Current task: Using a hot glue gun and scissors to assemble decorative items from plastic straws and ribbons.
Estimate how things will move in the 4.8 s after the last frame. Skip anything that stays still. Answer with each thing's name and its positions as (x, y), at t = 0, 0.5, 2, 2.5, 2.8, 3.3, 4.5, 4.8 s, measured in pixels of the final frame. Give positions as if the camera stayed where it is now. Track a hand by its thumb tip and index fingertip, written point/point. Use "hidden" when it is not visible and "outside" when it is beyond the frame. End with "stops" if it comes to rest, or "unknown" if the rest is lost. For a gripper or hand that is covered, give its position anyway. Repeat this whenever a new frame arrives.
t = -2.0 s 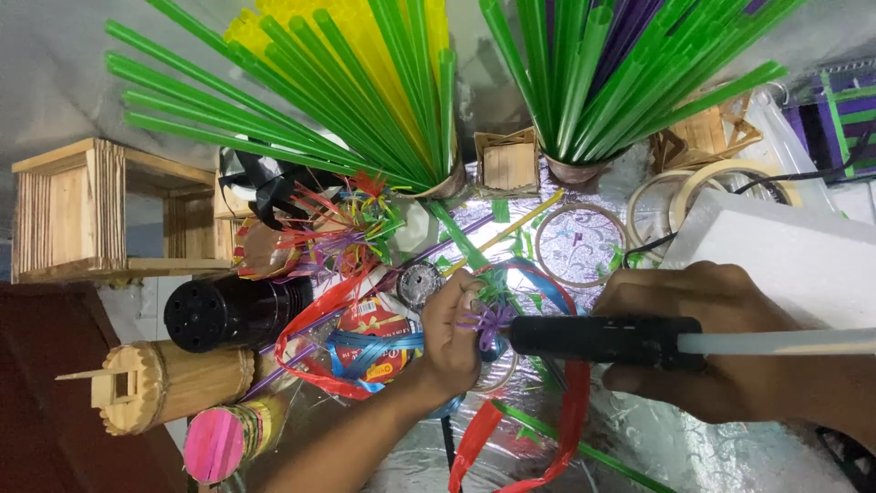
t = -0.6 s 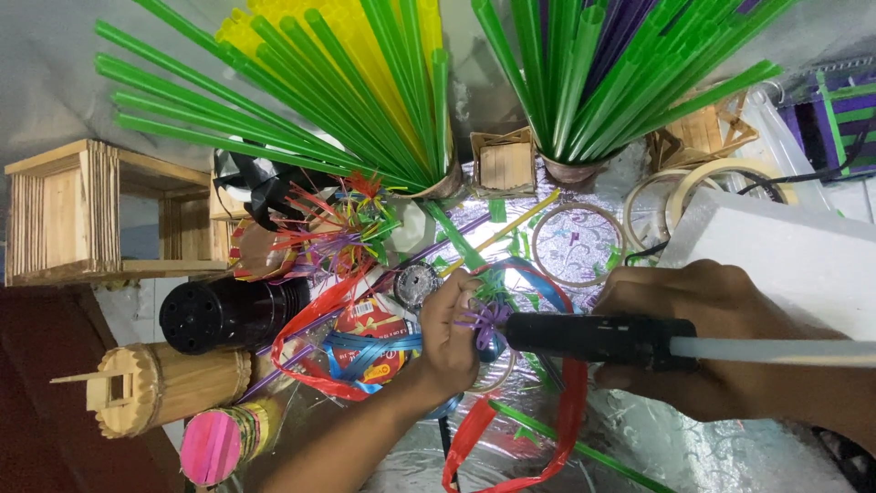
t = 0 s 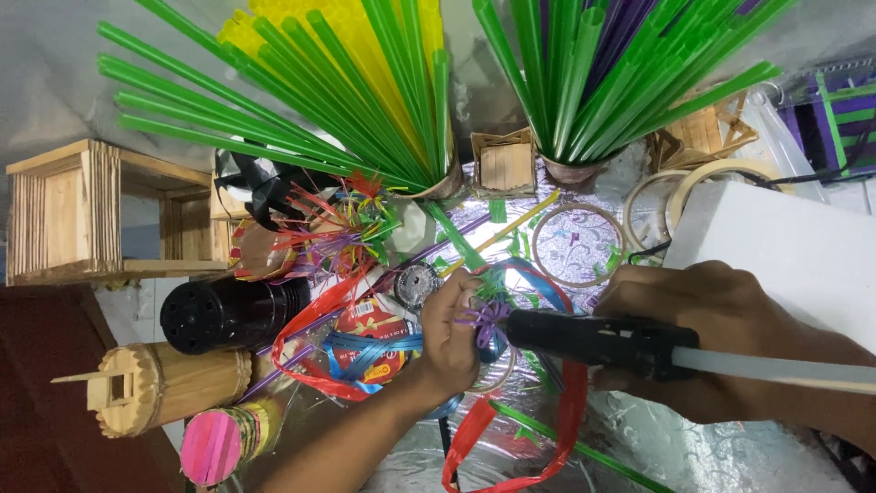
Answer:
black hot glue gun: (600, 341) (596, 341) (559, 270) (516, 231) (508, 216) (513, 227) stops
purple straw flower: (485, 320) (483, 321) (430, 333) (431, 343) (446, 331) (510, 348) (504, 321) (514, 324)
green straw flower: (490, 288) (488, 288) (434, 294) (432, 300) (442, 294) (490, 319) (598, 298) (573, 320)
left hand: (466, 296)/(488, 315) (466, 294)/(481, 317) (425, 318)/(443, 309) (448, 318)/(452, 319) (440, 311)/(454, 318) (487, 330)/(498, 342) (505, 324)/(499, 349) (512, 328)/(506, 354)
right hand: (599, 381)/(595, 336) (598, 383)/(592, 338) (594, 311)/(570, 254) (541, 272)/(537, 209) (536, 244)/(557, 218) (522, 337)/(494, 294) (599, 339)/(604, 271) (574, 348)/(567, 293)

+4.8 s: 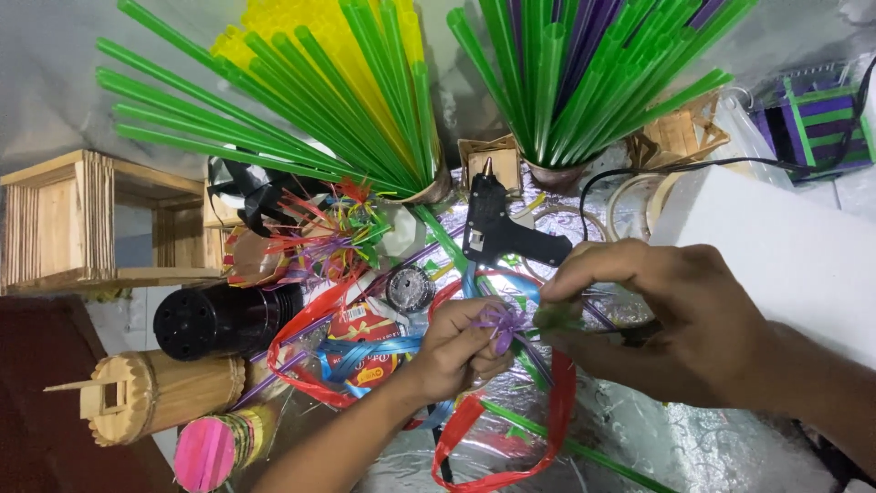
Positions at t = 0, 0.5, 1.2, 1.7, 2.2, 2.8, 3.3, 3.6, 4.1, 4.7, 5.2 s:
green straw flower: (554, 316) (541, 316) (540, 312) (533, 311) (531, 310) (531, 311) (535, 311) (533, 310) (523, 312) (537, 307) (535, 308)
left hand: (499, 327)/(495, 353) (500, 326)/(498, 352) (498, 321)/(495, 350) (501, 322)/(495, 349) (500, 318)/(492, 348) (499, 317)/(496, 347) (497, 317)/(501, 347) (497, 315)/(503, 344) (495, 314)/(493, 341) (500, 322)/(509, 317) (504, 318)/(509, 317)
right hand: (557, 343)/(548, 290) (536, 345)/(534, 290) (539, 341)/(534, 290) (530, 339)/(522, 293) (532, 338)/(524, 293) (529, 334)/(522, 295) (527, 330)/(524, 296) (527, 331)/(525, 298) (564, 336)/(548, 303) (549, 343)/(526, 288) (543, 325)/(533, 301)

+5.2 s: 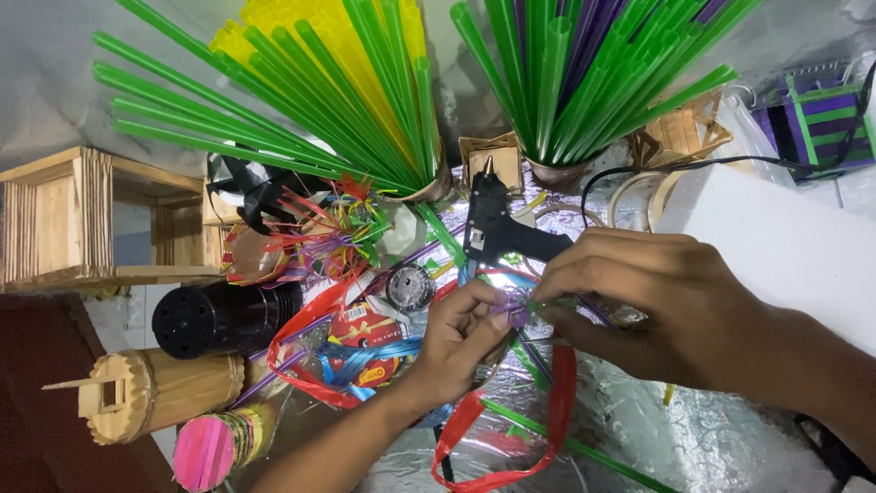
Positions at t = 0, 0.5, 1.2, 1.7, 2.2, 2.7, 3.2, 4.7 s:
right hand: (546, 324)/(536, 301) (543, 322)/(539, 312) (541, 330)/(536, 319) (543, 322)/(535, 311) (548, 328)/(527, 297) (543, 326)/(532, 299) (547, 323)/(526, 299) (565, 302)/(554, 278)

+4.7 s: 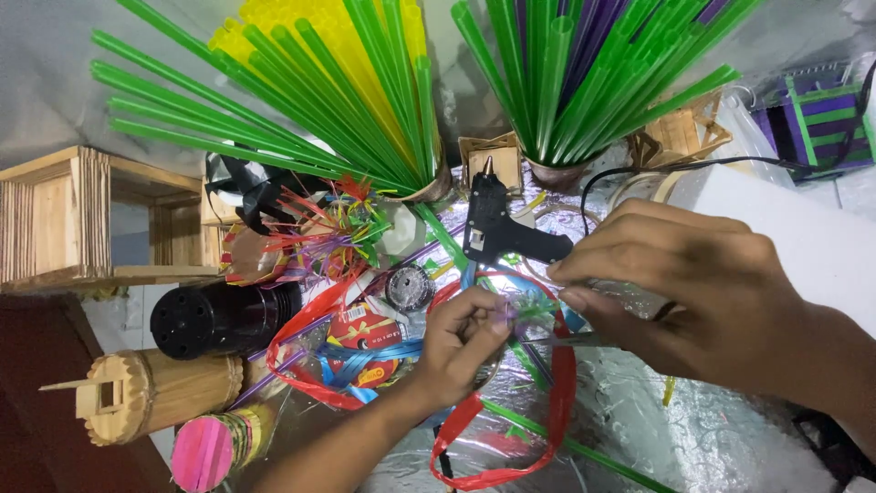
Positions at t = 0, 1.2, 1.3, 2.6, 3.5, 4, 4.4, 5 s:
purple straw flower: (504, 314) (506, 322) (506, 322) (516, 329) (508, 327) (508, 328) (505, 328) (494, 329)
green straw flower: (531, 311) (527, 317) (526, 317) (517, 315) (518, 317) (515, 314) stops
right hand: (565, 304)/(554, 279) (547, 329)/(527, 308) (547, 328)/(527, 307) (540, 336)/(515, 305) (538, 329)/(522, 310) (539, 332)/(523, 312) (542, 335)/(526, 308) (547, 340)/(546, 320)

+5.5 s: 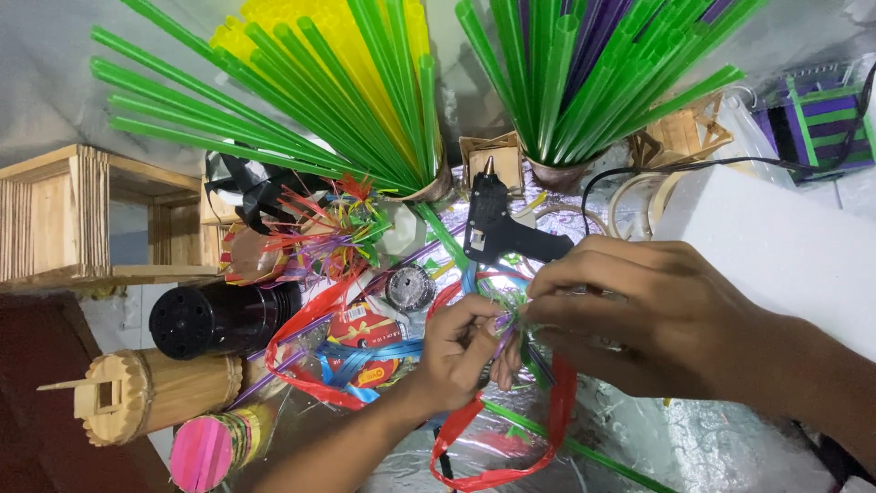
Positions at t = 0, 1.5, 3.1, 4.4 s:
purple straw flower: (504, 327) (499, 318) (482, 277) (506, 313)
green straw flower: (521, 315) (504, 302) (488, 260) (507, 293)
left hand: (501, 324)/(516, 333) (500, 321)/(514, 327) (483, 299)/(506, 307) (505, 323)/(507, 326)
right hand: (538, 340)/(524, 316) (537, 337)/(521, 314) (810, 315)/(825, 359) (596, 267)/(607, 269)

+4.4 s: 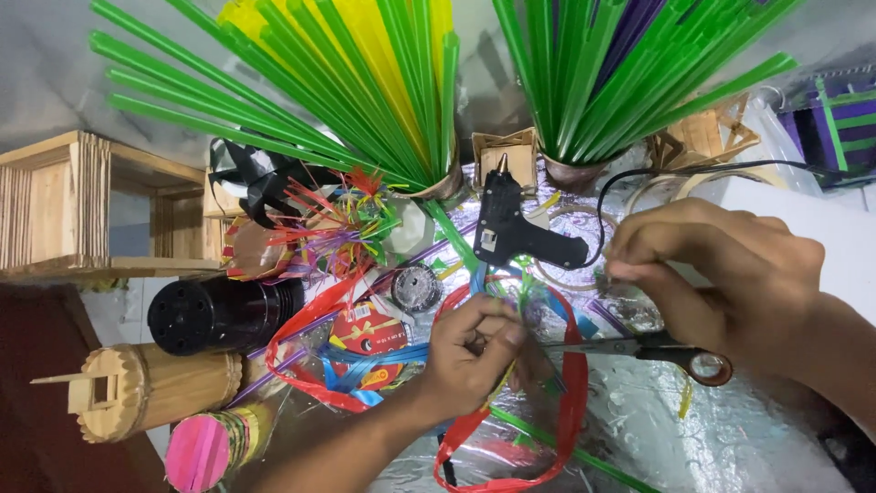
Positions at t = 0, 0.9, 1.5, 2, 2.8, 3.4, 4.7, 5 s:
purple straw flower: (520, 318) (485, 310) (599, 264) (666, 200) (655, 166) stops
green straw flower: (521, 297) (485, 290) (618, 246) (673, 238) (667, 190) stops
red ribbon: (574, 390) (574, 390) (574, 390) (574, 390) (574, 390) (574, 361) (617, 303) (633, 325)
left hand: (518, 328)/(519, 331) (498, 328)/(512, 328) (515, 331)/(526, 321) (529, 343)/(545, 340) (463, 377)/(462, 361) (351, 27)/outside (607, 350)/(568, 263) (588, 373)/(589, 362)
right hand: (618, 271)/(630, 274) (573, 312)/(554, 272) (613, 285)/(611, 289) (633, 207)/(631, 165) (662, 289)/(679, 285) (556, 432)/(596, 421) (599, 350)/(595, 341) (602, 429)/(592, 334)

